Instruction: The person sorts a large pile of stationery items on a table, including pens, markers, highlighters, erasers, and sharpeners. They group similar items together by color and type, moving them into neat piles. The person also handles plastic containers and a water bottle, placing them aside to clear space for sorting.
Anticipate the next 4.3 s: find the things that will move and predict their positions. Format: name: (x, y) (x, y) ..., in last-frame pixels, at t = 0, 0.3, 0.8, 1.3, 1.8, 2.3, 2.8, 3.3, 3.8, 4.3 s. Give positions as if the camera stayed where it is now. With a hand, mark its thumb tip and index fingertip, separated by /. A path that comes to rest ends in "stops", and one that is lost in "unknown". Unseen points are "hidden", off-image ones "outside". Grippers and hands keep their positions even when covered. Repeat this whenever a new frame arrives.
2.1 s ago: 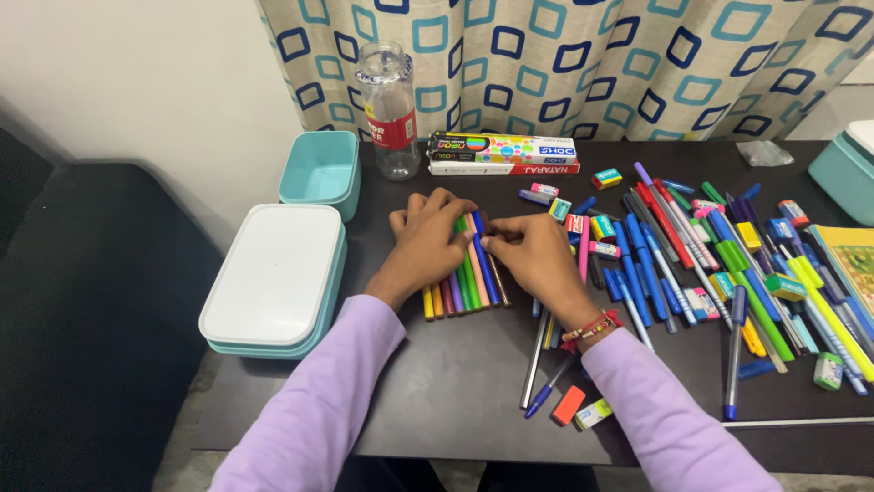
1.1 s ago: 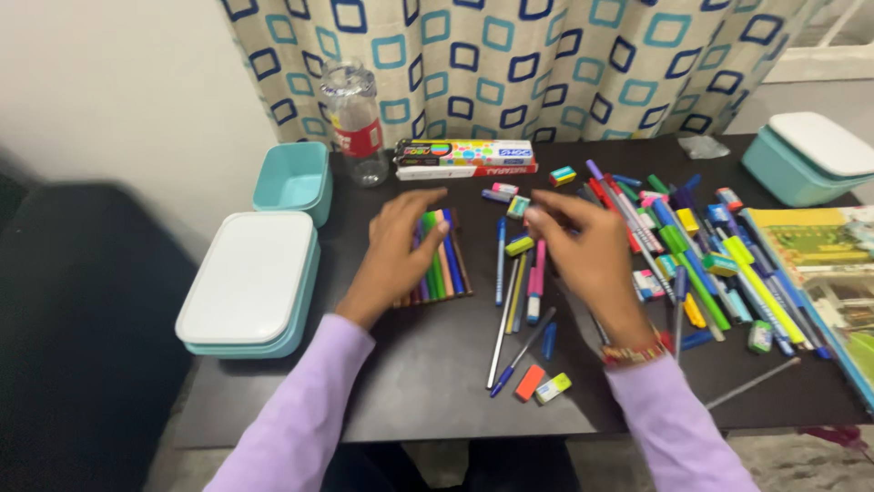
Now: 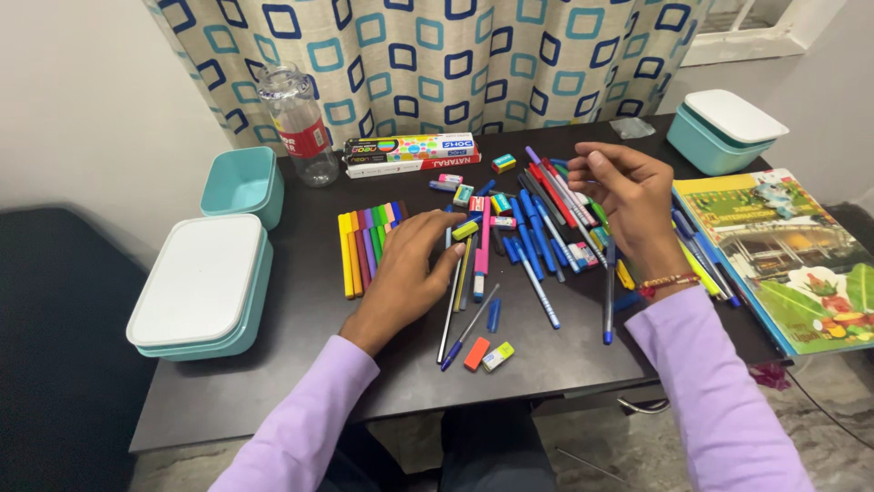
light green marker: (624, 241) (624, 241) (624, 241) (624, 241) (622, 231) (617, 204) (439, 204) (433, 206) (423, 237) (403, 245)
left hand: (461, 250)/(461, 218) (484, 251)/(481, 216) (544, 230)/(550, 198) (544, 222)/(547, 194) (539, 217)/(542, 190) (528, 203)/(523, 177) (423, 194)/(426, 179) (383, 213)/(373, 185) (392, 225)/(384, 192) (373, 219)/(376, 187)
right hand: (594, 157)/(581, 147) (637, 166)/(622, 157) (683, 241)/(684, 232) (627, 253)/(652, 250) (632, 245)/(649, 246) (623, 214)/(633, 211) (449, 226)/(452, 198) (426, 196)/(431, 189) (413, 224)/(423, 217) (394, 233)/(403, 226)

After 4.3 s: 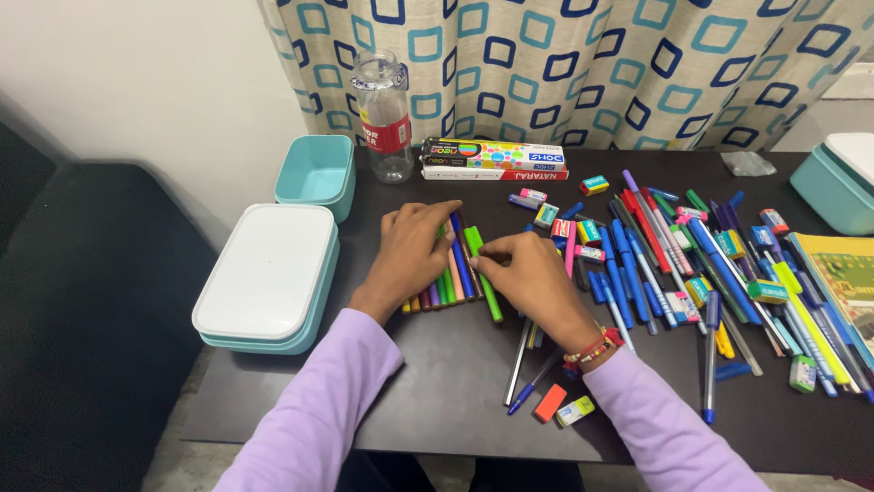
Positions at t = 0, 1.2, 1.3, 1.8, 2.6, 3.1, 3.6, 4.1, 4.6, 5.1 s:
light green marker: (483, 275) (480, 274) (479, 273) (469, 262) stops
left hand: (450, 238)/(457, 203) (450, 254)/(467, 220) (449, 255)/(466, 222) (441, 241)/(461, 208) (556, 293)/(570, 253) (676, 313)/(692, 273) (720, 329)/(726, 286) (668, 309)/(664, 263) (509, 253)/(503, 209) (467, 234)/(461, 203)
right hand: (475, 260)/(483, 252) (471, 252)/(472, 245) (471, 252)/(472, 245) (501, 222)/(505, 221) (800, 236)/(790, 226) (745, 301)/(758, 279) (759, 297)/(769, 283) (757, 237)/(773, 242) (727, 216)/(746, 231) (739, 209)/(760, 212)

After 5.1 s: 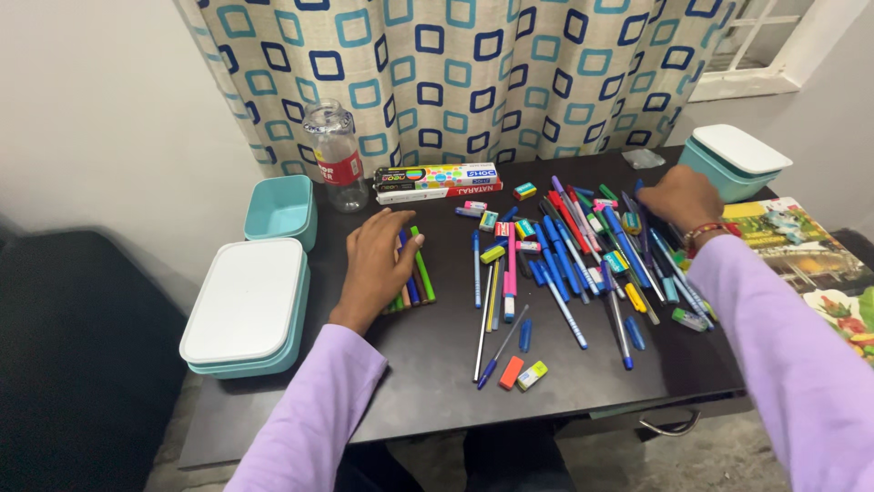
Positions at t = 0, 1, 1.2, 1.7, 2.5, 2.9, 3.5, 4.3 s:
dark purple marker: hidden (449, 269) (446, 258) (448, 240) (439, 275) (435, 270) (433, 272) (418, 265)
left hand: (420, 241)/(411, 215) (429, 226)/(431, 218) (419, 220)/(419, 217) (393, 221)/(380, 206) (405, 243)/(407, 219) (408, 248)/(410, 224) (410, 253)/(416, 233) (406, 240)/(407, 215)
right hand: (643, 194)/(660, 194) (439, 222)/(439, 225) (439, 223)/(434, 222) (444, 236)/(446, 224) (432, 265)/(437, 256) (429, 262)/(430, 252) (426, 261)/(430, 257) (479, 184)/(474, 183)

